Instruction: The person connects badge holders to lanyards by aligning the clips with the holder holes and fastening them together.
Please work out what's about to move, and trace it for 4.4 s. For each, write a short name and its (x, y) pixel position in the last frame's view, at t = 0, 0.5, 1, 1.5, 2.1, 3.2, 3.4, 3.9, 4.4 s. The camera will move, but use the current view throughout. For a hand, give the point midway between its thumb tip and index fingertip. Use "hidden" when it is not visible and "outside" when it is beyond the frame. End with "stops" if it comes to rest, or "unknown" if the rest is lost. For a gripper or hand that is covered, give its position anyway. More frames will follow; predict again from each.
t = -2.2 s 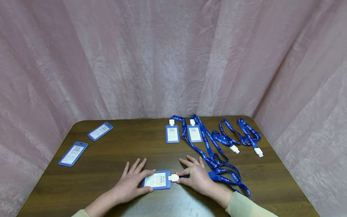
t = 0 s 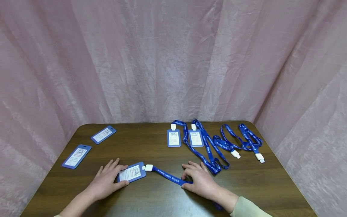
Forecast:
blue badge holder: (131, 173) (127, 166) (127, 164) (128, 164) (134, 156) (139, 150) (142, 147) (146, 139) (147, 139)
blue lanyard with white clip: (183, 183) (179, 181) (174, 174) (172, 172) (164, 166) (161, 161) (160, 158) hidden hidden
left hand: (128, 173) (124, 168) (124, 167) (120, 180) (132, 172) (139, 166) (143, 162) (149, 152) (150, 152)
right hand: (181, 184) (181, 184) (180, 180) (185, 193) (169, 184) (171, 185) (169, 180) unknown

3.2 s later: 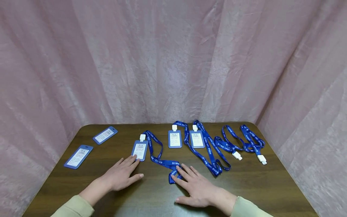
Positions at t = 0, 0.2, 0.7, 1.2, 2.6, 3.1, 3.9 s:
blue badge holder: (139, 151) (143, 147) (147, 140) stops
blue lanyard with white clip: (162, 162) (160, 158) hidden hidden (162, 152) stops
left hand: (140, 166) (144, 162) (150, 153) (151, 152) (187, 167) (207, 175) (235, 189)

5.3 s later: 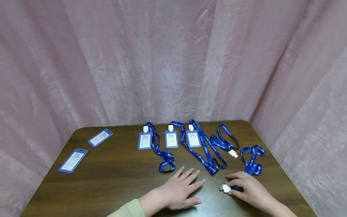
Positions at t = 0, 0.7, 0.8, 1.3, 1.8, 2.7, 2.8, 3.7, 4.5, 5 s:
blue badge holder: (73, 160) (73, 160) (73, 160) (73, 160) (73, 160) (73, 159) (75, 159) (122, 177) (158, 195) (158, 195)
blue lanyard with white clip: (252, 167) (245, 173) (244, 174) (241, 173) (238, 173) stops
right hand: (224, 188) (208, 192) (207, 191) (199, 187) (190, 187) (196, 183) stops

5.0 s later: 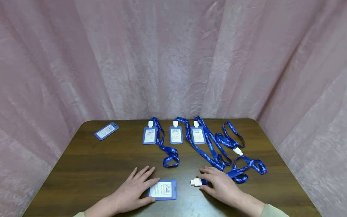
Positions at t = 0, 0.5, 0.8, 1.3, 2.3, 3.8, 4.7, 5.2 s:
blue badge holder: (162, 190) (162, 186) (163, 186) (164, 185) (167, 184) (167, 184) hidden hidden
blue lanyard with white clip: (240, 171) (238, 172) (238, 172) (235, 173) stops
right hand: (197, 181) (195, 181) (194, 182) (191, 182) (187, 182) stops

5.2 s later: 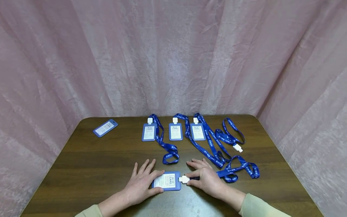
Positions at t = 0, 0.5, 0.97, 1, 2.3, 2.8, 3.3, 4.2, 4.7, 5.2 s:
blue badge holder: hidden hidden hidden hidden (165, 180) (164, 181) (159, 183) (128, 172) (115, 166) (109, 165)
blue lanyard with white clip: (233, 171) (232, 171) (232, 171) (232, 171) (231, 171) (230, 172) (225, 175) (191, 181) (179, 179) (162, 170)

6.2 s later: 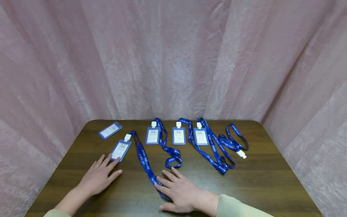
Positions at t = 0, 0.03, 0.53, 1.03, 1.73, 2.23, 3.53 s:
blue badge holder: (120, 151) (121, 149) (127, 141) (130, 137) stops
blue lanyard with white clip: (146, 165) (145, 164) (144, 157) (141, 153) stops
left hand: (120, 164) (121, 163) (129, 151) (133, 145) (132, 143) (139, 148) (199, 180)
right hand: (155, 195) (154, 194) (146, 181) (139, 173) (140, 171) (165, 165) (233, 159)

